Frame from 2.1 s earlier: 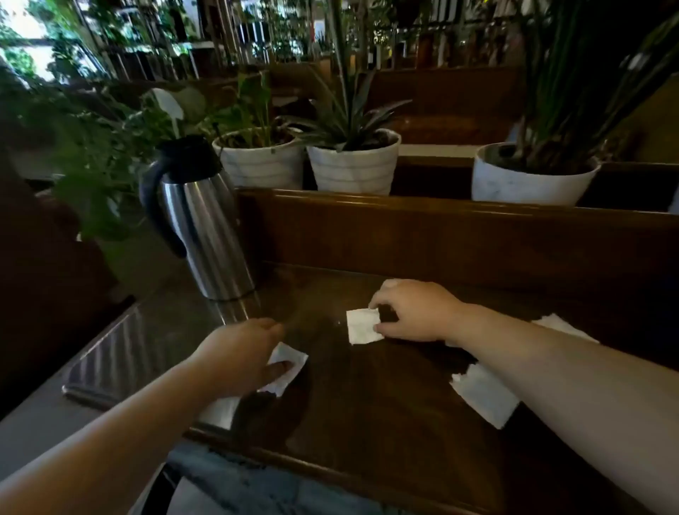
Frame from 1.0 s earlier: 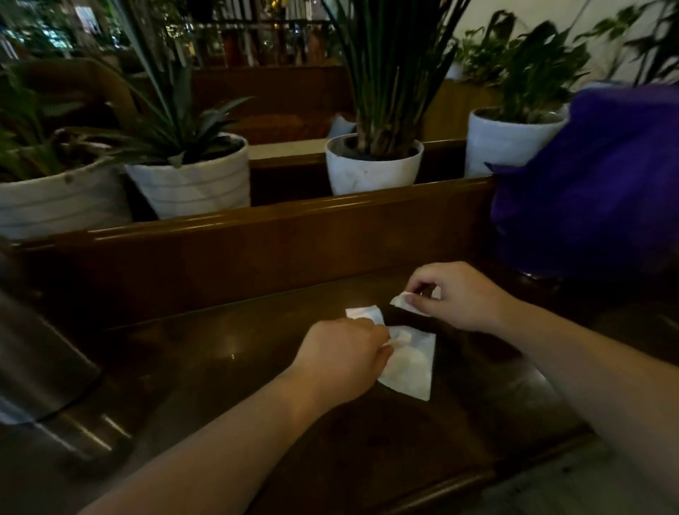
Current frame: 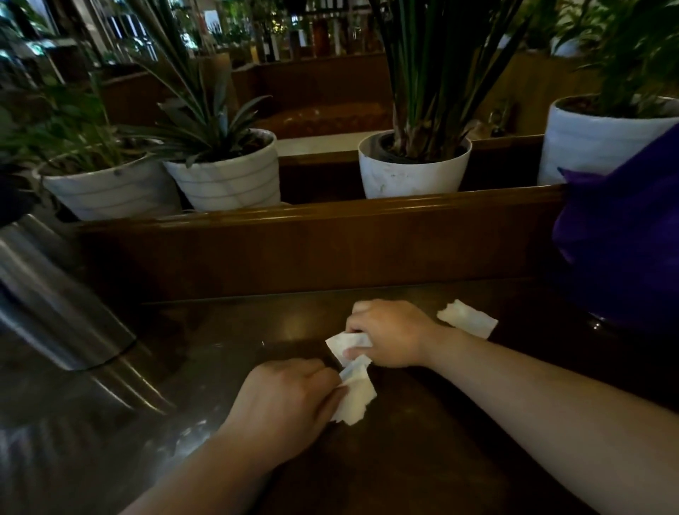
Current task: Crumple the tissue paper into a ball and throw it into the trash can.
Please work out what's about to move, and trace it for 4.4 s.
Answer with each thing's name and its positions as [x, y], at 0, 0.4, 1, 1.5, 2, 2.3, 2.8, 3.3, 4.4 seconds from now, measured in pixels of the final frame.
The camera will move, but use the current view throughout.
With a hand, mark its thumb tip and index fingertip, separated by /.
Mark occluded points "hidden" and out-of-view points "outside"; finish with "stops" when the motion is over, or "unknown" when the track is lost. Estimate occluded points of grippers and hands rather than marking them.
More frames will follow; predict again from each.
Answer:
small white tissue piece: [354, 367] [391, 344] [453, 317] [470, 352] outside outside hidden hidden hidden
folded white tissue square: [348, 344] [405, 302] [489, 326] [527, 343] outside outside outside outside hidden
large torn white tissue: [354, 396] [385, 375] [442, 342] [455, 375] outside outside outside outside hidden
ragged white tissue scrap: [468, 319] [469, 318] [470, 318] [500, 338] outside outside outside outside hidden
left hand: [349, 387]/[342, 393] [383, 369]/[377, 374] [454, 333]/[443, 331] [469, 371]/[456, 365] outside outside outside outside outside
right hand: [344, 349]/[347, 339] [406, 303]/[407, 303] [481, 332]/[475, 318] [516, 344]/[507, 339] outside outside outside outside outside

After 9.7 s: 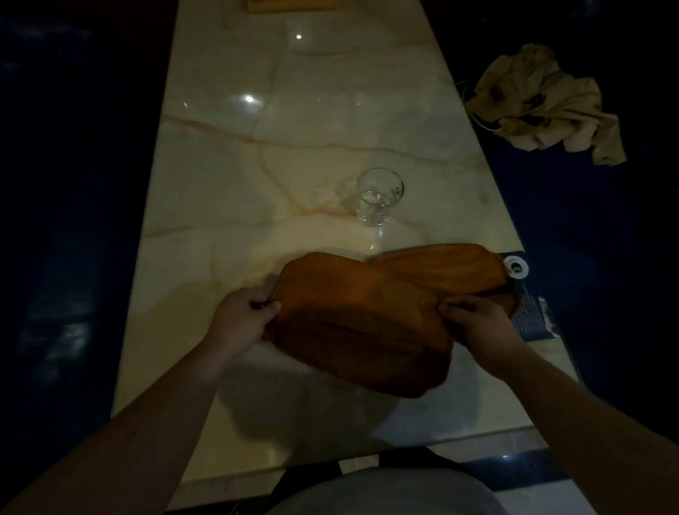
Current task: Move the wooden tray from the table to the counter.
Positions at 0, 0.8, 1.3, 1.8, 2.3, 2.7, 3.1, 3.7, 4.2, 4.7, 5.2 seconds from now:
plain wooden tray: [359, 324] [446, 293] [448, 291] [444, 290] [404, 312] outside hidden hidden hidden hidden hidden
wooden tray with dark stripe: [451, 276] hidden hidden hidden [405, 320] outside hidden hidden hidden hidden hidden
left hand: [279, 303]/[274, 308] [365, 302]/[362, 312] [371, 304]/[370, 309] [387, 301]/[377, 292] [324, 367]/[314, 339] outside unknown
right hand: [439, 307]/[435, 305] [517, 265]/[515, 257] [513, 265]/[505, 254] [509, 275]/[501, 275] [472, 262]/[452, 253] [361, 460]/[333, 437] outside unknown

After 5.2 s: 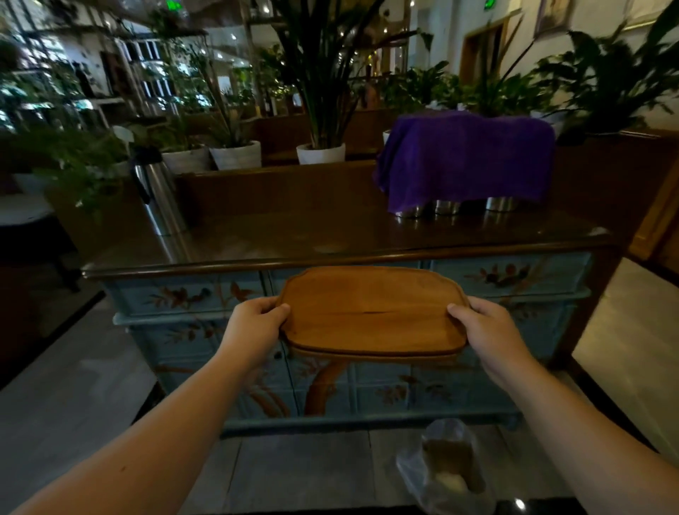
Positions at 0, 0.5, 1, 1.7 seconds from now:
plain wooden tray: [372, 310] [339, 236] [310, 223] [314, 223]
wooden tray with dark stripe: [372, 320] [340, 241] [310, 228] [314, 227]
left hand: [287, 302]/[295, 301] [284, 241]/[292, 239] [268, 226]/[271, 225] [277, 225]/[270, 223]
right hand: [448, 300]/[438, 318] [381, 225]/[377, 234] [343, 213]/[346, 214] [348, 213]/[354, 214]

